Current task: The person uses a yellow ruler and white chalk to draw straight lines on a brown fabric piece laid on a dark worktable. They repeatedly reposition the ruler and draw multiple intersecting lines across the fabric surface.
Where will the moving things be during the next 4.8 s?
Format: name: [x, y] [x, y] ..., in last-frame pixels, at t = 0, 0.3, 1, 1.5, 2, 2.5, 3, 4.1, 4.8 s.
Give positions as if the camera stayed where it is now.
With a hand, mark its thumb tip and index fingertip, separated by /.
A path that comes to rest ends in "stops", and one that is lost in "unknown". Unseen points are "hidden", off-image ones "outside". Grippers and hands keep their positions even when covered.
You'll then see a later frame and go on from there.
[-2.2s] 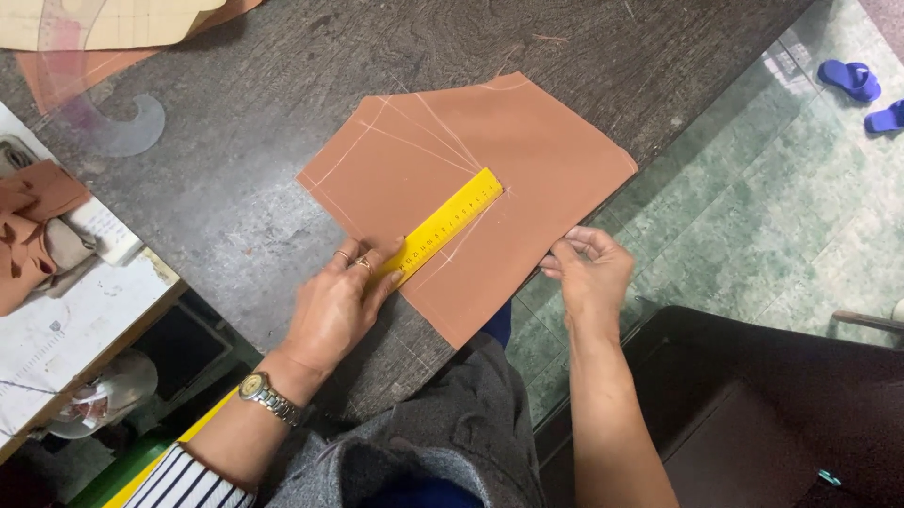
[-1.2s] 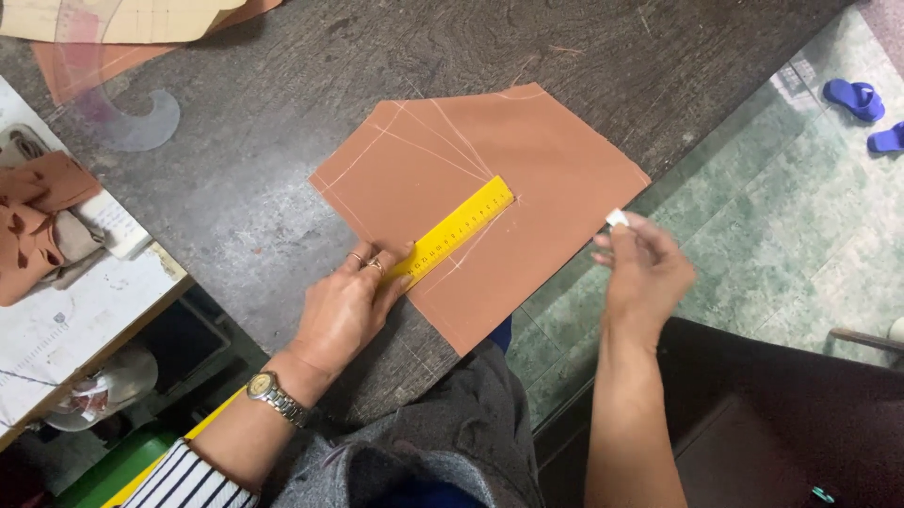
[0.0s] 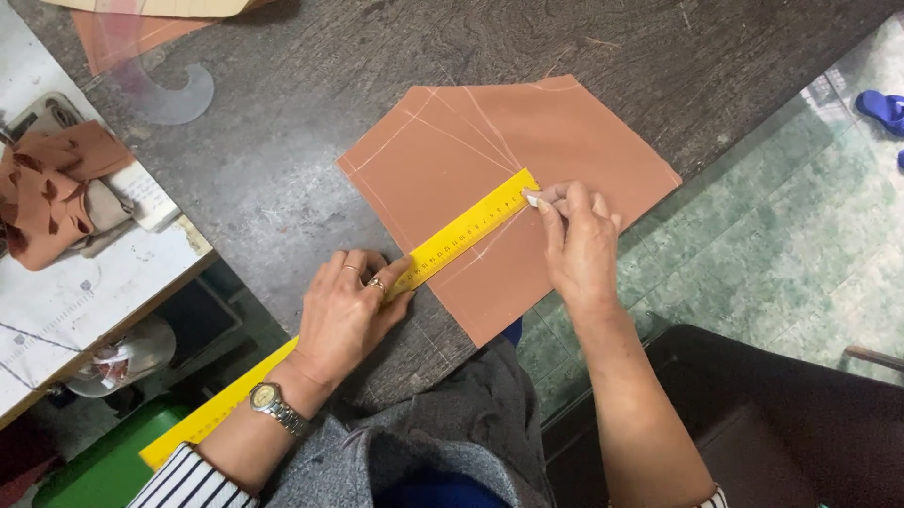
yellow ruler: [431, 257] [430, 258] [460, 236] [362, 306] [392, 287] [391, 292] [367, 307] [356, 310] [348, 314]
white tailor's chalk: [531, 199] [531, 198] [531, 198] [533, 200] [530, 200] [533, 200] [636, 234] [565, 214] hidden
left hand: [404, 295]/[406, 266] [404, 296]/[408, 269] [434, 267]/[439, 260] [470, 220]/[477, 220] [450, 254]/[488, 221] [452, 253]/[486, 225] [448, 253]/[483, 224] [452, 248]/[488, 223] [459, 231]/[489, 223]
right hand: [542, 202]/[547, 207] [543, 204]/[547, 203] [539, 206]/[547, 205] [543, 206]/[551, 201] [536, 207]/[545, 208] [537, 209]/[546, 206] [641, 238]/[647, 233] [561, 222]/[563, 215] [543, 221]/[545, 209]

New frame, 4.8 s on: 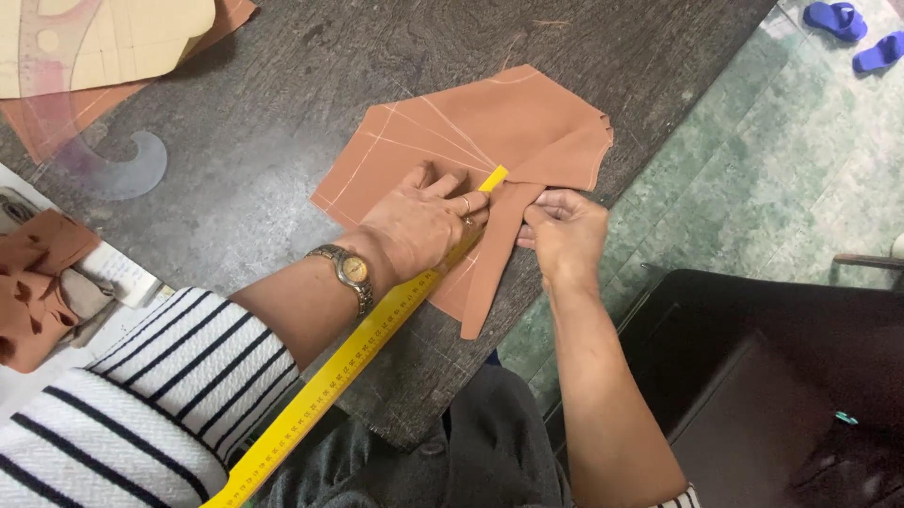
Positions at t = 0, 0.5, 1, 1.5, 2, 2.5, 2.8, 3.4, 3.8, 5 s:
yellow ruler: [359, 347] [354, 355] [345, 362] [345, 366] [443, 251] [353, 359] [357, 359] [361, 363] [393, 313] [459, 296]
white tailor's chalk: hidden hidden hidden [427, 329] [592, 194] [652, 139] [607, 190] [671, 140] [652, 144] [551, 172]
brown chalk-marked fabric piece: [470, 162] [472, 165] [472, 169] [471, 170] [471, 170] [471, 170] [481, 171] [508, 169] [506, 182] [587, 206]
left hand: [451, 240]/[479, 225] [443, 235]/[481, 221] [443, 235]/[481, 223] [438, 241]/[481, 222] [422, 280]/[418, 253] [444, 293]/[453, 275] [459, 298]/[465, 276] [470, 299]/[488, 304] [404, 328]/[377, 306] [456, 318]/[445, 301]
right hand: [531, 212]/[530, 199] [490, 259]/[484, 248] [449, 294]/[443, 291] [434, 333]/[430, 323] [600, 198]/[600, 195] [666, 140]/[665, 134] [621, 184]/[612, 181] [687, 138]/[681, 133] [664, 142]/[661, 128] [555, 168]/[552, 160]

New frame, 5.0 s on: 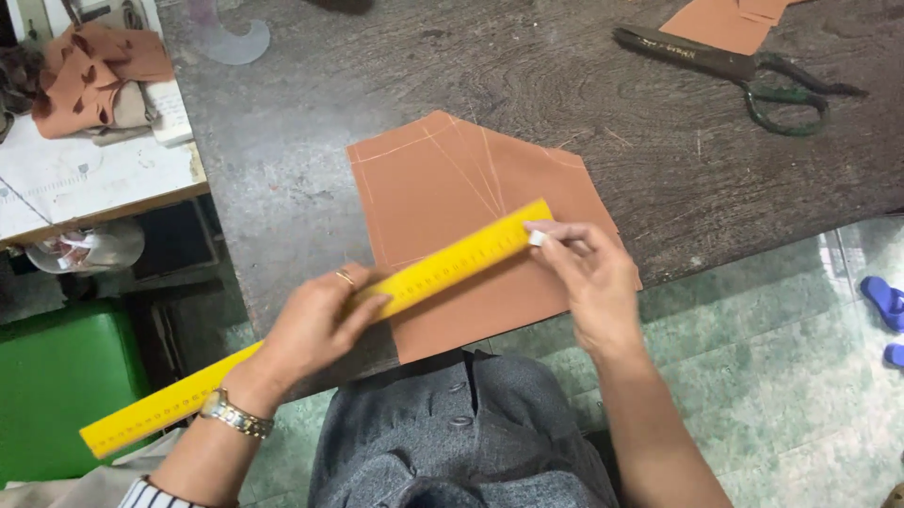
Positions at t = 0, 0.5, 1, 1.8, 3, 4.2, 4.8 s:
yellow ruler: [403, 289] [434, 238] [442, 250] [453, 170] [504, 257] [476, 211] [460, 157]
white tailor's chalk: [537, 238] [575, 230] [576, 290] [498, 292] [588, 215] hidden [539, 217]
brown chalk-marked fabric piece: [480, 212] [480, 212] [480, 212] [480, 212] [532, 220] [448, 196] [447, 235]
left hand: [388, 304]/[390, 287] [421, 264]/[428, 223] [421, 272]/[435, 239] [450, 119]/[421, 120] [509, 234]/[492, 228] [484, 245]/[476, 229] [495, 247]/[487, 216]
right hand: [541, 237]/[544, 230] [585, 235]/[586, 230] [576, 295]/[585, 289] [504, 295]/[506, 286] [594, 219]/[600, 212] [522, 228]/[517, 222] [546, 213]/[548, 211]

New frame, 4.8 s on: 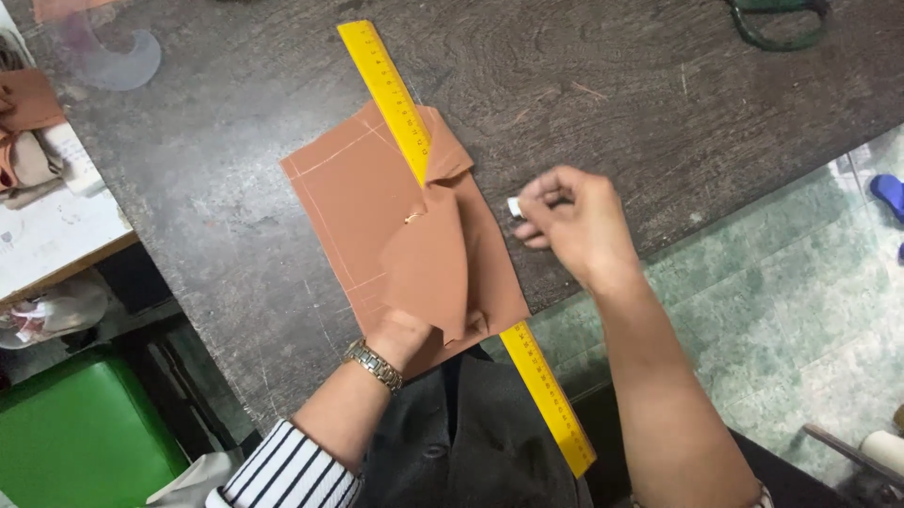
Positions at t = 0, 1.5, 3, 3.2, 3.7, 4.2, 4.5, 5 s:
yellow ruler: [414, 148] [432, 179] [466, 259] [467, 260] [467, 259] [405, 136] stops
white tailor's chalk: [514, 206] [438, 293] [628, 195] [623, 192] [591, 180] [515, 230] [503, 245] [481, 272]
brown chalk-marked fabric piece: [417, 240] [413, 241] [484, 224] [485, 225] [483, 224] [418, 238] stops
left hand: [472, 244]/[458, 209] [476, 227]/[478, 224] [468, 238]/[450, 230] [466, 233]/[447, 227] [472, 229]/[449, 223] [465, 230]/[441, 223] [455, 230]/[433, 223] [441, 222]/[424, 215]
right hand: [521, 201]/[524, 196] [452, 289]/[439, 285] [626, 202]/[630, 191] [627, 198]/[631, 190] [597, 180]/[604, 173] [523, 232]/[523, 224] [490, 228]/[492, 219] [493, 277]/[484, 266]

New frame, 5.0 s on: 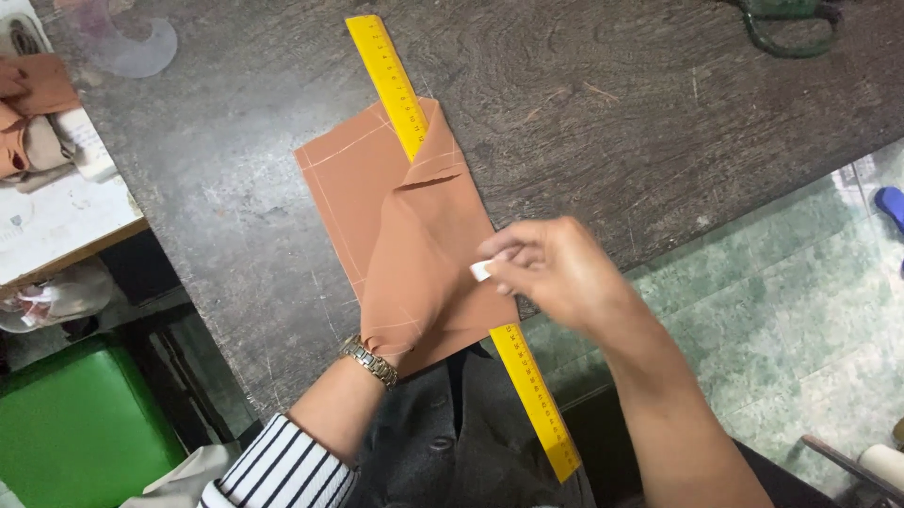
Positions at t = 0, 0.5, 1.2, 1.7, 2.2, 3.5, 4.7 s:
yellow ruler: [412, 138] [413, 139] [471, 264] [334, 146] [428, 270] [418, 265] [419, 264]
white tailor's chalk: [482, 270] [424, 303] [651, 178] [617, 158] [479, 236] [616, 277] hidden
brown chalk-marked fabric piece: [417, 237] [415, 234] [486, 225] [473, 243] [473, 243] [473, 243] [478, 236]
left hand: [443, 220]/[427, 213] [451, 241]/[434, 235] [472, 240]/[453, 223] [318, 132]/[353, 106] [424, 303]/[423, 245] [396, 291]/[409, 258] [396, 291]/[408, 258]
right hand: [494, 275]/[484, 264] [435, 298]/[422, 296] [658, 178]/[662, 177] [619, 166]/[629, 153] [477, 242]/[484, 223] [619, 285]/[627, 280] [534, 296]/[539, 286]

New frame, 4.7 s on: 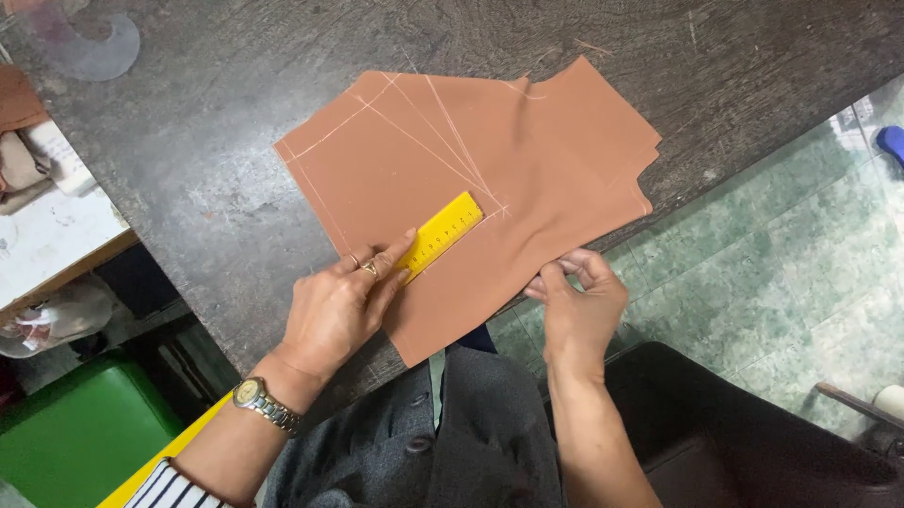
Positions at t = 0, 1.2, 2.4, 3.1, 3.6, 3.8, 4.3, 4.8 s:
white tailor's chalk: hidden hidden [473, 239] [439, 277] [438, 334] [489, 265] [508, 256] [551, 263]
brown chalk-marked fabric piece: [487, 209] [463, 188] [445, 175] [444, 173] [449, 180] [449, 180] [456, 184] [465, 186]
right hand: [548, 268]/[552, 257] [490, 264]/[491, 251] [477, 243]/[477, 232] [446, 279]/[445, 268] [447, 334]/[439, 333] [499, 271]/[496, 264] [521, 257]/[521, 252] [568, 266]/[565, 265]

